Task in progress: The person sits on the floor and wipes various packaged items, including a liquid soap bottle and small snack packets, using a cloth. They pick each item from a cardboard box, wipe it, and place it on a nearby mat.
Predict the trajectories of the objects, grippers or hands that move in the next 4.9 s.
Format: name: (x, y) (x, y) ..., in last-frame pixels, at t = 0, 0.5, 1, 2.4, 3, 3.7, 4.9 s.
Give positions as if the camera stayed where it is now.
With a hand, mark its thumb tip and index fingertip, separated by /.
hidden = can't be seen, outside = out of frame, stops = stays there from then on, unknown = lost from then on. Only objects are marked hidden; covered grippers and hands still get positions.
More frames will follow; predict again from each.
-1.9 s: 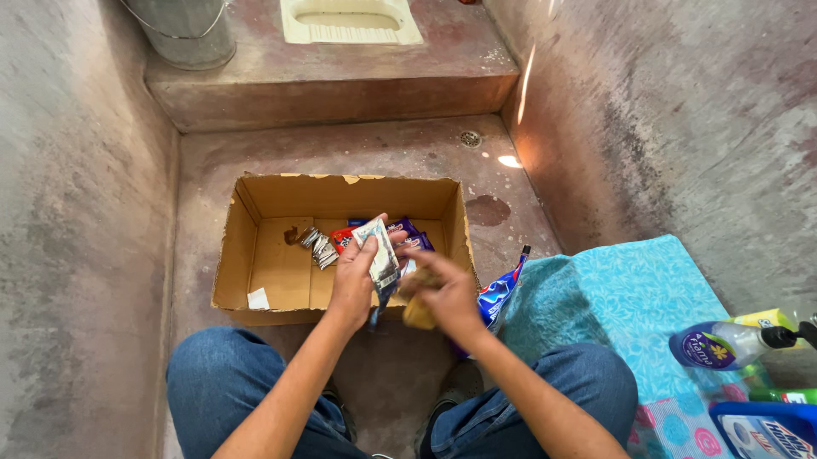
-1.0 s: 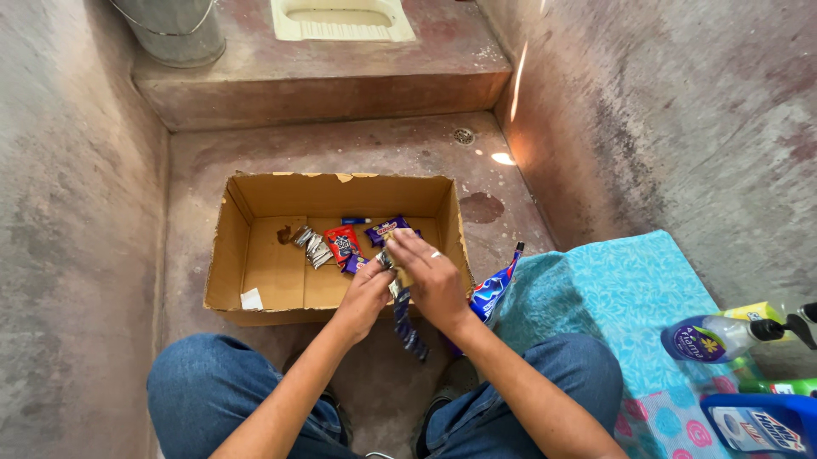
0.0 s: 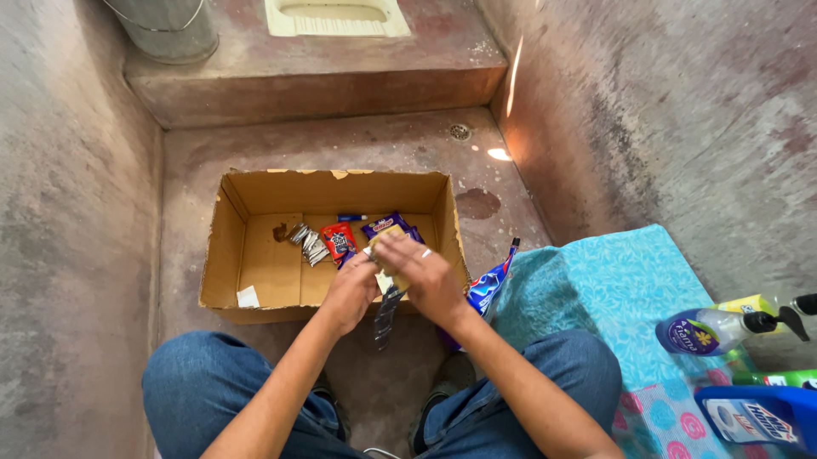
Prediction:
strip of blue and silver Comfort sachets: (386, 293) (375, 283) (360, 262) (363, 248) (377, 243) (394, 289) (383, 260)
yellow-brown wiping cloth: (389, 245) (383, 245) (398, 280) (385, 271) (398, 300) (388, 258) (417, 278)
left hand: (378, 259)/(394, 249) (353, 235)/(383, 227) (320, 215)/(357, 204) (340, 234)/(368, 227) (345, 228)/(380, 232) (349, 240)/(402, 242) (363, 242)/(385, 229)
right hand: (402, 268)/(377, 249) (391, 276)/(368, 260) (411, 289)/(384, 274) (391, 295)/(370, 276) (407, 296)/(387, 294) (403, 271)/(374, 243) (433, 277)/(408, 259)

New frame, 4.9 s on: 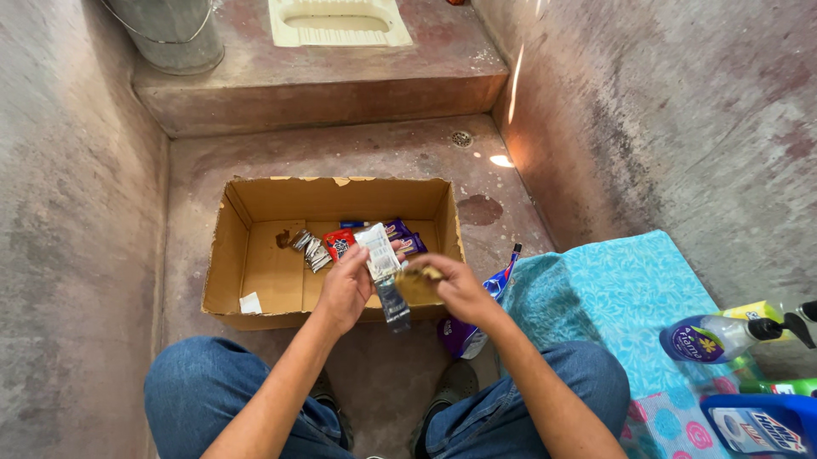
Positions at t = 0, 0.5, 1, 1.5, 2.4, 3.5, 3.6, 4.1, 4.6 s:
strip of blue and silver Comfort sachets: (383, 265) (359, 251) (359, 253) (386, 256) (395, 286) (357, 255) (356, 259) (376, 262) (353, 257)
yellow-brown wiping cloth: (417, 283) (385, 272) (386, 314) (390, 303) (401, 254) (394, 311) (390, 308) (427, 252) (368, 284)
left hand: (364, 247)/(385, 235) (352, 250)/(360, 232) (338, 238)/(355, 222) (376, 258)/(401, 255) (358, 246)/(409, 254) (298, 225)/(356, 215) (300, 229)/(356, 220) (342, 238)/(386, 236) (325, 244)/(350, 233)
right hand: (433, 282)/(408, 264) (392, 305)/(367, 288) (400, 305)/(375, 296) (396, 295)/(380, 285) (419, 268)/(402, 246) (397, 301)/(383, 294) (392, 301)/(380, 295) (436, 250)/(428, 234) (389, 299)/(356, 277)

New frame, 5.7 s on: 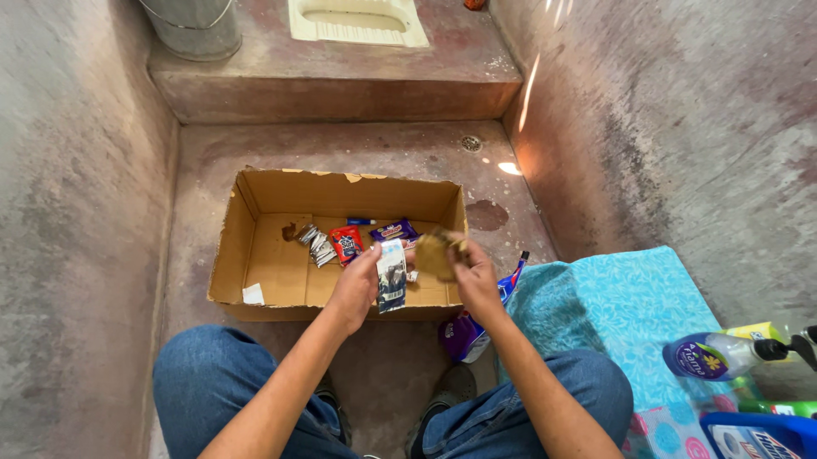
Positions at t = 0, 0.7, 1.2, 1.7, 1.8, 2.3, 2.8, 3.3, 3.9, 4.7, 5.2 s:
strip of blue and silver Comfort sachets: (391, 274) (374, 258) (377, 256) (394, 274) (402, 279) (363, 252) (390, 260) (378, 282) (333, 286) (414, 271) (396, 258)
yellow-brown wiping cloth: (438, 254) (391, 294) (401, 306) (445, 245) (431, 253) (381, 307) (420, 289) (423, 326) (436, 358) (448, 294) (447, 300)
left hand: (376, 242)/(412, 253) (340, 237)/(379, 236) (364, 242)/(376, 227) (394, 265)/(409, 257) (396, 260)/(415, 261) (336, 237)/(354, 221) (385, 253)/(404, 237) (356, 235)/(370, 230) (234, 216)/(273, 195) (424, 301)/(429, 293) (389, 258)/(397, 227)
right hand: (447, 253)/(439, 239) (412, 301)/(384, 283) (403, 294)/(394, 287) (443, 247)/(447, 229) (428, 258)/(430, 231) (396, 311)/(374, 293) (405, 275)/(401, 269) (398, 318)/(394, 317) (411, 367)/(411, 363) (433, 255)/(422, 261) (431, 264)/(418, 257)

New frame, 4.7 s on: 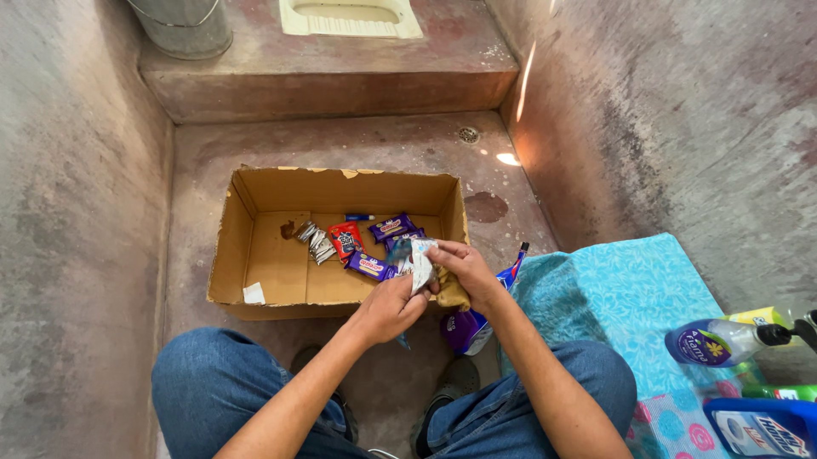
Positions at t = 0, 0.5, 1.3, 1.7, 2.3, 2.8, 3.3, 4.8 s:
strip of blue and silver Comfort sachets: (415, 265) (397, 252) (380, 252) (390, 253) (405, 244) (411, 262) (423, 273) (397, 271)
yellow-brown wiping cloth: (449, 288) (449, 295) (422, 322) (422, 313) (430, 298) (438, 292) (453, 285) (448, 314)
left hand: (425, 295)/(430, 288) (390, 253)/(397, 222) (383, 242)/(380, 240) (391, 247)/(390, 223) (402, 272)/(397, 220) (410, 292)/(418, 264) (417, 293)/(421, 296) (368, 246)/(384, 251)
right hand: (434, 250)/(423, 255) (432, 259)/(418, 252) (400, 295)/(389, 288) (406, 282)/(399, 271) (418, 263)/(414, 252) (430, 255)/(428, 249) (447, 245)/(444, 240) (423, 282)/(417, 274)

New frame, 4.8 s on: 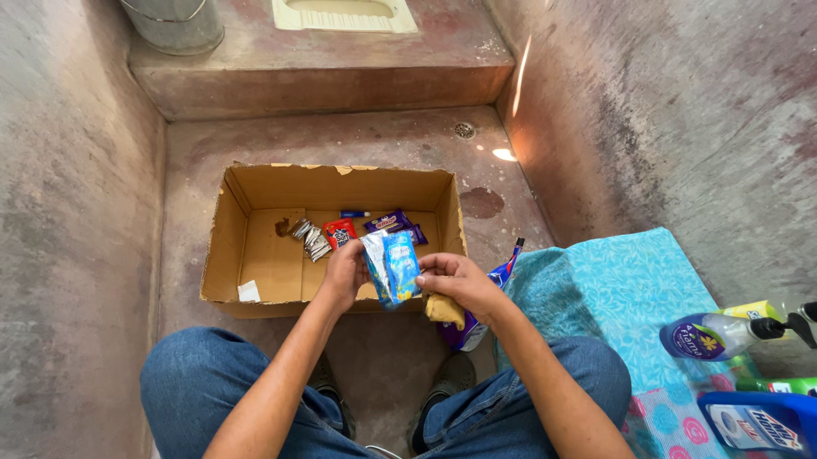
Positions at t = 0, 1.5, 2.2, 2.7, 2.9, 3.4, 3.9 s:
strip of blue and silver Comfort sachets: (393, 266) (392, 270) (409, 262) (412, 263) (404, 267) (422, 243) (428, 254)
yellow-brown wiping cloth: (444, 310) (429, 312) (431, 294) (437, 296) (436, 297) (439, 276) (447, 275)
left hand: (364, 241)/(380, 246) (370, 242)/(402, 245) (374, 240)/(387, 270) (386, 266)/(397, 271) (384, 255)/(394, 244) (389, 279)/(399, 273) (418, 285)/(424, 268)
right hand: (419, 278)/(413, 270) (398, 277)/(397, 276) (412, 261)/(409, 257) (416, 261)/(411, 258) (412, 265)/(408, 263) (429, 242)/(430, 239) (434, 240)/(434, 236)

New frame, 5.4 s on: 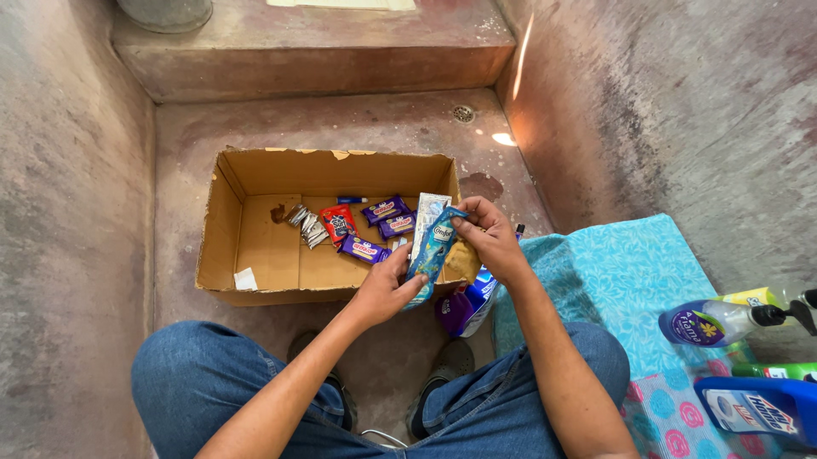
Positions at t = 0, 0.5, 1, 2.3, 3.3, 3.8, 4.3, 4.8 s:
strip of blue and silver Comfort sachets: (431, 245) (432, 248) (433, 248) (423, 251) (460, 252) (430, 263) (407, 269) (404, 258)
yellow-brown wiping cloth: (462, 260) (461, 260) (461, 258) (491, 266) (510, 236) (473, 268) (449, 284) (449, 293)
left hand: (426, 279)/(425, 245) (426, 287)/(425, 248) (429, 291)/(427, 246) (417, 284)/(404, 240) (428, 300)/(428, 299) (424, 278)/(433, 270) (412, 255)/(396, 224) (402, 248)/(402, 242)
right hand: (456, 220)/(456, 213) (453, 223)/(452, 216) (452, 223)/(453, 213) (487, 227)/(489, 219) (513, 200)/(516, 195) (457, 236)/(452, 226) (431, 243)/(422, 240) (424, 258)/(414, 244)

